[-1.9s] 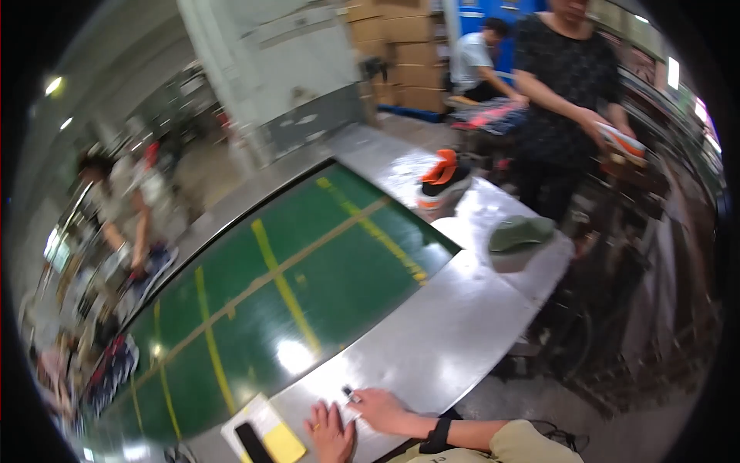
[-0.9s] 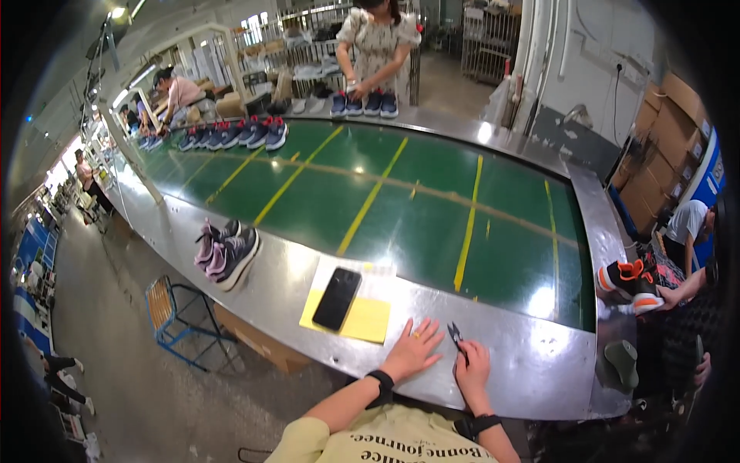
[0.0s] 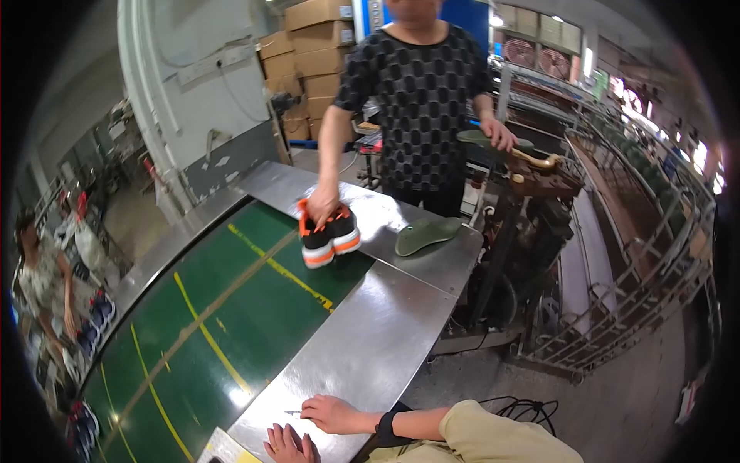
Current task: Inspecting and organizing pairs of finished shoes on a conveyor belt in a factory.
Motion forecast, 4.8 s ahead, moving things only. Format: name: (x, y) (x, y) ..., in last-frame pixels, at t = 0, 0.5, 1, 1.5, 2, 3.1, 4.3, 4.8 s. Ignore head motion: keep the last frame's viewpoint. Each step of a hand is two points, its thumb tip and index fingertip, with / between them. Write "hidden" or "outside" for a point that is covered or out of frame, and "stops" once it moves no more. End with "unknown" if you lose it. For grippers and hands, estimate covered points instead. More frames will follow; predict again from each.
black thread snips: (296, 413) (303, 415) (310, 418) stops
black and orange sneaker: (314, 237) (314, 237) (282, 304) (264, 310) (260, 420) (247, 457) (273, 427) (271, 426)
black and orange sneaker: (342, 229) (342, 229) (309, 276) (290, 289) (268, 392) (295, 385) (313, 373) (316, 371)
left hand: (307, 439)/(287, 428) (302, 438)/(283, 428) (307, 442)/(288, 431) (314, 438)/(294, 426) (282, 407)/(261, 408) (278, 459)/(276, 449) (278, 431)/(260, 427) (223, 438)/(224, 436)
right hand: (314, 419)/(305, 415) (311, 420)/(301, 412) (301, 334)/(294, 306) (288, 316)/(295, 299) (310, 421)/(309, 401) (323, 376)/(314, 352) (345, 368)/(333, 349) (346, 367)/(338, 350)

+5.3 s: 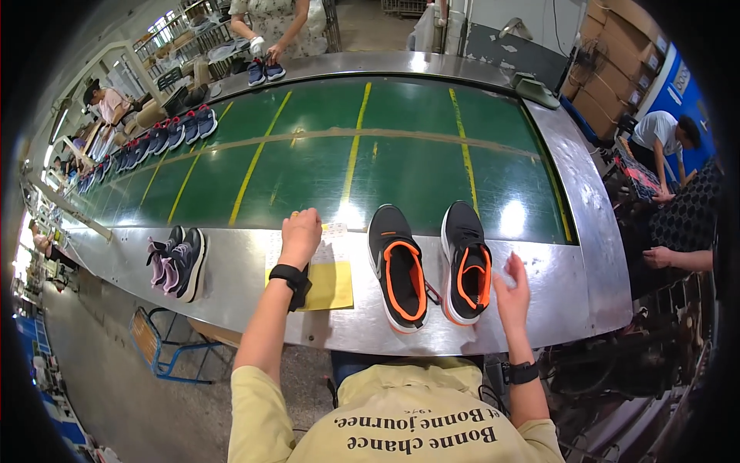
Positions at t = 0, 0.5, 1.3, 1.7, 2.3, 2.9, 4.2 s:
black and orange sneaker: (398, 266) (398, 266) (397, 257) (392, 261) (391, 261) (384, 257) (395, 285)
black and orange sneaker: (466, 262) (466, 262) (466, 262) (466, 262) (466, 262) (466, 262) (495, 278)
left hand: (317, 223)/(316, 223) (395, 316)/(398, 313) (395, 269)/(374, 261) (384, 285)/(374, 274) (385, 286)/(374, 273) (375, 282)/(363, 276) (372, 308)/(427, 306)
right hand: (494, 275)/(508, 255) (404, 320)/(406, 312) (398, 277)/(402, 277) (398, 280)/(402, 275) (394, 289)/(398, 287) (384, 287)/(383, 282) (508, 306)/(477, 290)

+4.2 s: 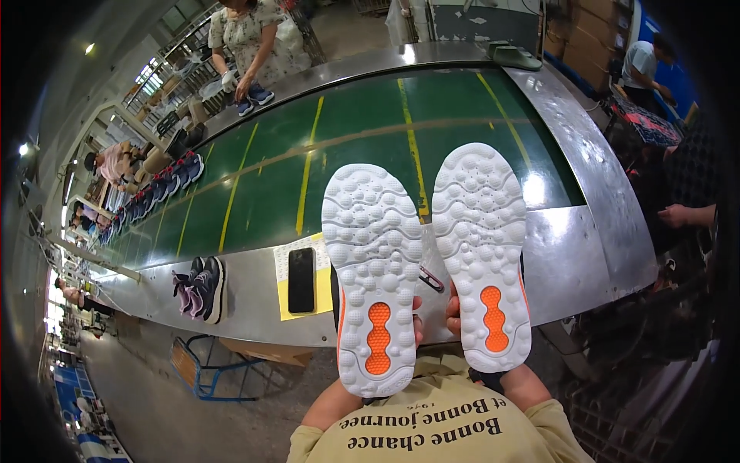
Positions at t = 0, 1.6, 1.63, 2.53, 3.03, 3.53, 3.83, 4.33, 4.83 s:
black thread snips: (431, 279) (431, 279) (431, 279) (431, 279) (431, 279) (435, 274) (454, 267) (484, 236) (447, 233)
black and orange sneaker: (372, 278) (378, 244) (379, 244) (394, 234) (393, 215) (393, 189) stops
black and orange sneaker: (482, 255) (488, 222) (484, 222) (466, 219) (384, 193) (318, 220) (327, 226) (345, 239) (339, 243)
left hand: (352, 302)/(406, 293) (357, 273)/(364, 265) (360, 269)/(368, 260) (376, 228)/(362, 227) (344, 216)/(386, 202) (297, 228)/(329, 209) unknown
right hand: (502, 281)/(466, 270) (511, 226)/(489, 211) (511, 223)/(486, 210) (483, 225)/(456, 217) (417, 197)/(375, 203) (447, 272)/(451, 255) (463, 276)/(463, 264) (479, 235)/(464, 202) (449, 251)/(460, 211)

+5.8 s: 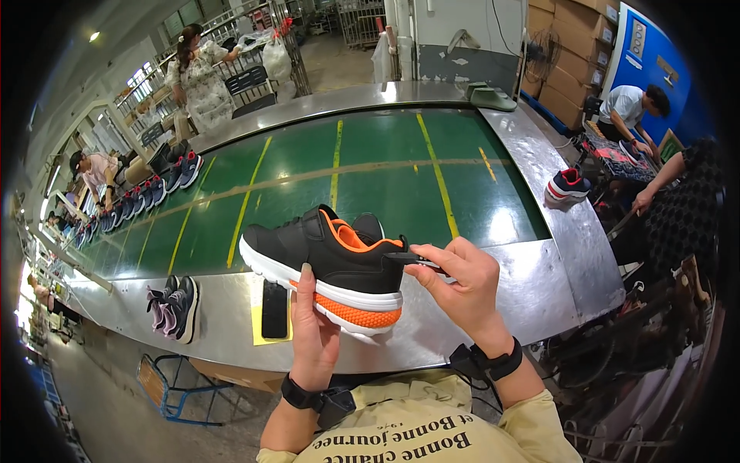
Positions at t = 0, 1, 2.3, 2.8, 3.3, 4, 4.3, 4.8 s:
black thread snips: (414, 259) (444, 271) (394, 277) (472, 292) (476, 292) (482, 292) stops
black and orange sneaker: (368, 227) (368, 227) (365, 277) (391, 285) (390, 276) (411, 136) (398, 130) (398, 130)
black and orange sneaker: (325, 269) (416, 264) (416, 264) (416, 264) (415, 262) (383, 138) (368, 138) (368, 138)
left hand: (301, 272)/(322, 257) (384, 344)/(395, 353) (333, 287)/(373, 277) (362, 294)/(372, 295) (361, 305)/(363, 304) (366, 323)/(366, 324) (361, 319)/(361, 319) (352, 307)/(350, 308)
right hand: (414, 269)/(421, 248) (444, 282)/(446, 278) (392, 282)/(390, 262) (472, 288)/(479, 274) (398, 307)/(404, 287) (386, 89)/(384, 92) (368, 141)/(369, 136) (403, 337)/(394, 330)

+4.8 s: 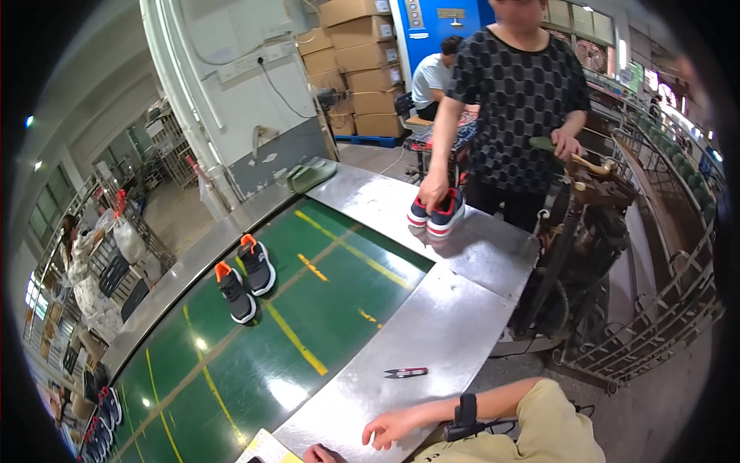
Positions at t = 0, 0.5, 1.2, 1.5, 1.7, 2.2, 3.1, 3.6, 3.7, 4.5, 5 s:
navy and red sneaker: (421, 210) (421, 210) (357, 284) (321, 369) (321, 431) (313, 448) (300, 442) (324, 439) (324, 439) (330, 428) (340, 427)
navy and red sneaker: (445, 214) (445, 214) (365, 275) (311, 364) (308, 433) (337, 412) (333, 406) (358, 409) (357, 411) (350, 405) (360, 399)
left hand: (317, 448)/(318, 449) (337, 450)/(326, 444) (360, 448)/(344, 439) (345, 428)/(324, 423) (340, 431)/(312, 436) outside/(329, 451) (332, 458)/(294, 449) (315, 444)/(300, 442) (317, 442)/(307, 440) (321, 442)/(321, 432) (261, 431)/(258, 425)
right hand: (373, 447)/(363, 444) (383, 399)/(373, 391) (369, 300)/(370, 282) (357, 381)/(354, 365) (366, 445)/(356, 428) (370, 395)/(361, 381) (384, 398)/(369, 378) (383, 383)/(377, 368) (379, 381)/(374, 373) (380, 384)/(369, 384) (396, 380)/(387, 378)

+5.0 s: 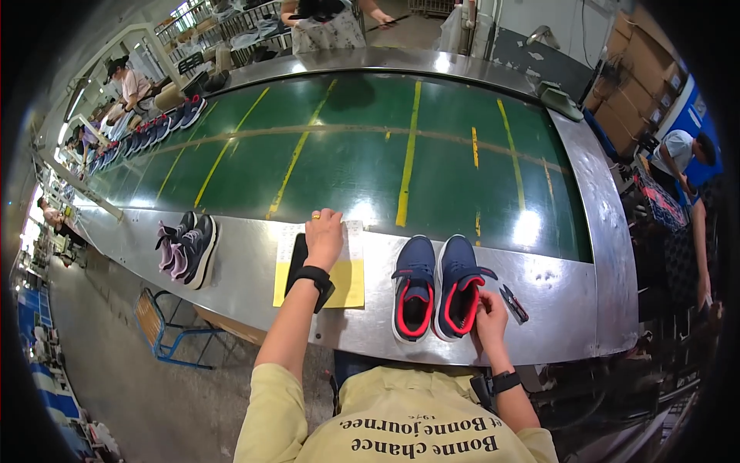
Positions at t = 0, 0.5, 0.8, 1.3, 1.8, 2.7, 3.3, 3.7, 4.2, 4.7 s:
navy and red sneaker: (414, 288) (414, 288) (414, 288) (414, 288) (448, 298) (431, 275) (433, 287) (432, 287) (437, 293) (431, 283)
navy and red sneaker: (458, 287) (460, 289) (475, 281) (475, 281) (475, 281) (475, 281) (475, 281) (475, 281) (484, 279) (486, 280)
left hand: (339, 224)/(342, 218) (346, 226)/(345, 228) (341, 228)/(340, 226) (412, 303)/(408, 293) (457, 312)/(435, 304) (443, 307)/(418, 268) (426, 316)/(410, 276) (428, 316)/(412, 277) (436, 312)/(412, 278) (416, 304)/(413, 287)
right hand: (481, 304)/(479, 295) (481, 306)/(480, 296) (500, 282)/(499, 273) (424, 304)/(413, 285) (477, 304)/(479, 300) (443, 313)/(445, 314) (445, 320)/(452, 318) (443, 322)/(449, 321) (491, 305)/(491, 296) (495, 305)/(493, 280)

